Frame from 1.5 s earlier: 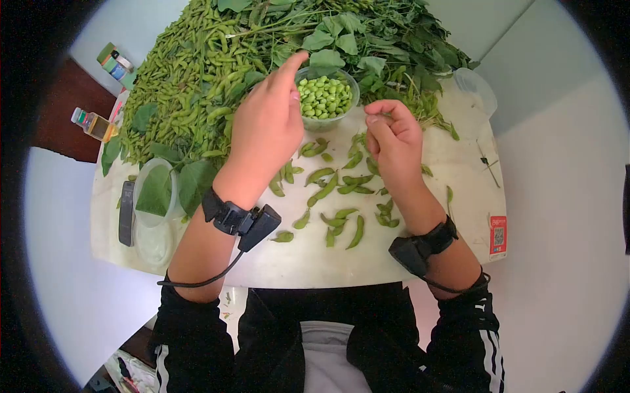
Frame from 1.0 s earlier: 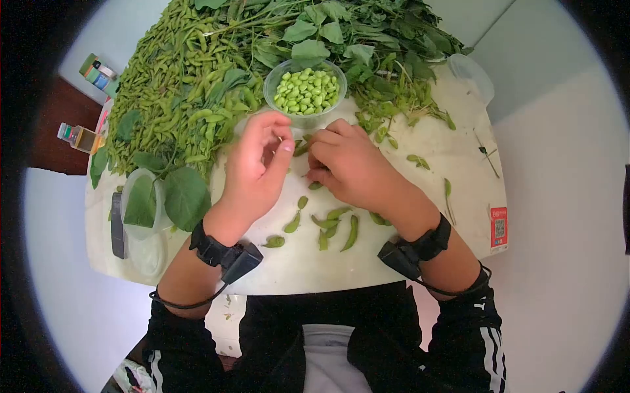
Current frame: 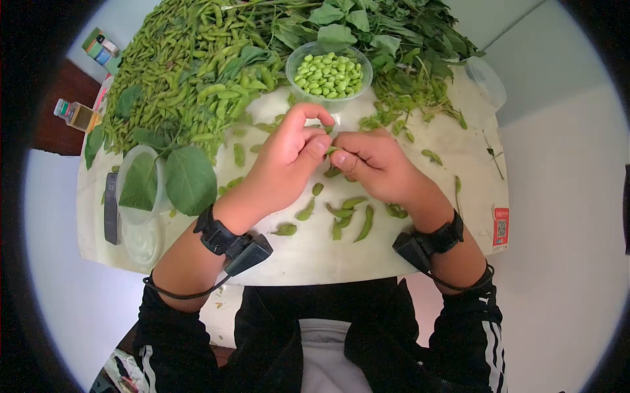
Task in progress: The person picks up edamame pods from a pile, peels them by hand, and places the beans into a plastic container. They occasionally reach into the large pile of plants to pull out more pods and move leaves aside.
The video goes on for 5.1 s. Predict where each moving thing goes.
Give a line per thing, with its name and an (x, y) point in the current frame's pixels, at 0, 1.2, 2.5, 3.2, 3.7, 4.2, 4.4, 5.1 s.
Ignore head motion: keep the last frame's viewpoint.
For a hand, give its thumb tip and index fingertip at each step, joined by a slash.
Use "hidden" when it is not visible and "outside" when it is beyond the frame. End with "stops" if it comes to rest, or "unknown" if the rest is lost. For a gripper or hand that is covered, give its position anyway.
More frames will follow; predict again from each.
green edamame pod: (333, 150) (332, 133) (329, 135) (327, 141) (332, 147) (333, 140) (333, 142) (335, 127)
left hand: (326, 140)/(332, 123) (325, 137)/(332, 125) (330, 151)/(332, 124) (326, 150)/(332, 130) (321, 141)/(333, 122) (326, 136)/(327, 127) (326, 138)/(333, 133) (304, 126)/(320, 120)
right hand: (334, 158)/(346, 165) (332, 147)/(341, 144) (338, 144)/(342, 143) (335, 153)/(339, 147) (339, 142)/(341, 148) (340, 144)/(346, 139) (340, 145)/(343, 137) (347, 127)/(342, 127)

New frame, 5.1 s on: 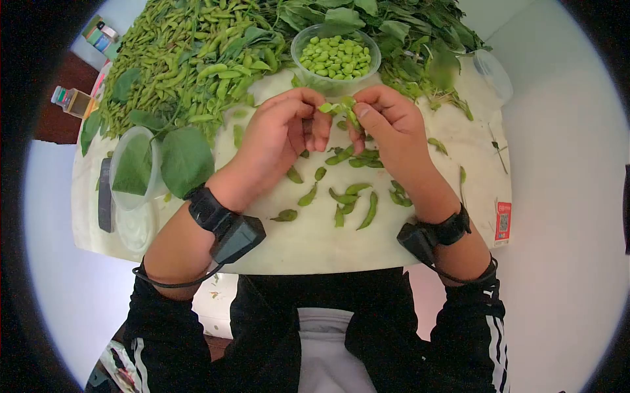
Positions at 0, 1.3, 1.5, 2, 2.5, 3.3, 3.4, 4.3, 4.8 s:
green edamame pod: (342, 108) (346, 129) (341, 120) (340, 127) (341, 122) (343, 123) (342, 123) (379, 79) (378, 77)
left hand: (309, 106)/(326, 100) (341, 119)/(341, 137) (336, 113)/(339, 131) (335, 112)/(335, 125) (328, 123)/(333, 121) (335, 141)/(331, 146) (334, 141)/(329, 146) (293, 79)/(324, 90) (371, 29)/outside
right hand: (354, 108)/(349, 109) (350, 129)/(364, 118) (345, 120)/(359, 114) (338, 145)/(347, 138) (334, 141)/(349, 140) (340, 134)/(347, 134) (340, 135)/(347, 134) (382, 86)/(370, 96) (383, 88)/(369, 93)

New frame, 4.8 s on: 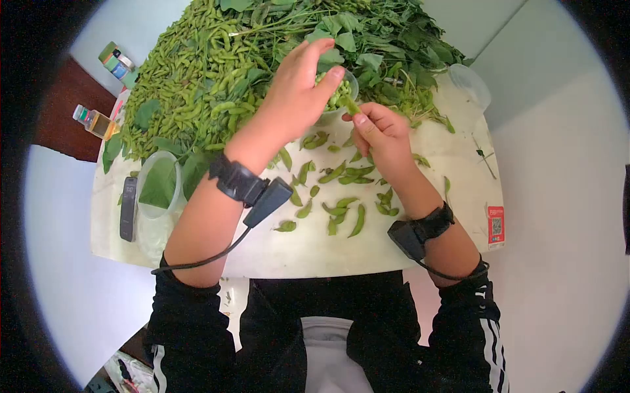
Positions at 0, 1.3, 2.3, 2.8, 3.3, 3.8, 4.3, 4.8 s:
green edamame pod: (351, 106) (329, 149) (329, 141) (410, 99) hidden hidden hidden hidden
green edamame pod: (333, 174) (333, 174) (333, 174) (338, 176) (333, 165) (328, 154) (329, 149) (326, 154)
left hand: (339, 68)/(329, 43) (320, 150)/(314, 125) (327, 145)/(319, 119) (332, 180)/(345, 164) (326, 149)/(327, 125) (319, 141)/(320, 129) (317, 136)/(319, 132) (322, 133)/(326, 132)
right hand: (356, 115)/(346, 120) (333, 147)/(326, 141) (332, 144)/(329, 134) (401, 97)/(402, 84) (332, 147)/(342, 160) (328, 161)/(334, 159) (330, 154)/(344, 147) (326, 161)/(329, 163)

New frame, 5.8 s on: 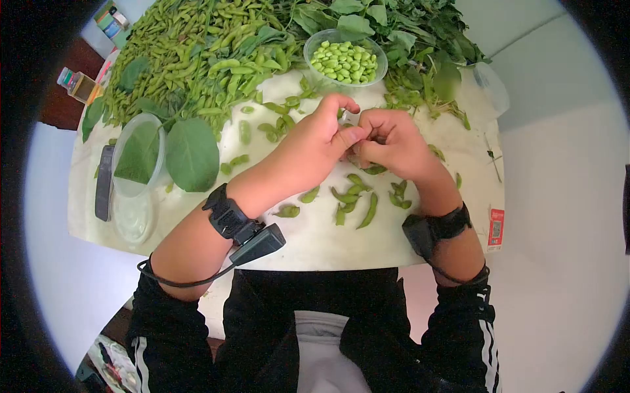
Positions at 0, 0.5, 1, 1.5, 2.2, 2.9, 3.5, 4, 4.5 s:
left hand: (355, 131)/(352, 112) (360, 141)/(352, 116) (345, 112)/(338, 92) (349, 122)/(348, 104) (352, 120)/(351, 102) (351, 118)/(354, 100) (349, 118)/(353, 101) (353, 117)/(351, 98) (350, 127)/(341, 96)
right hand: (356, 149)/(363, 150) (362, 150)/(370, 148) (348, 138)/(350, 130) (350, 144)/(355, 143) (340, 143)/(349, 142) (346, 132)/(355, 144) (349, 134)/(353, 141) (355, 123)/(353, 131) (363, 110)/(357, 129)

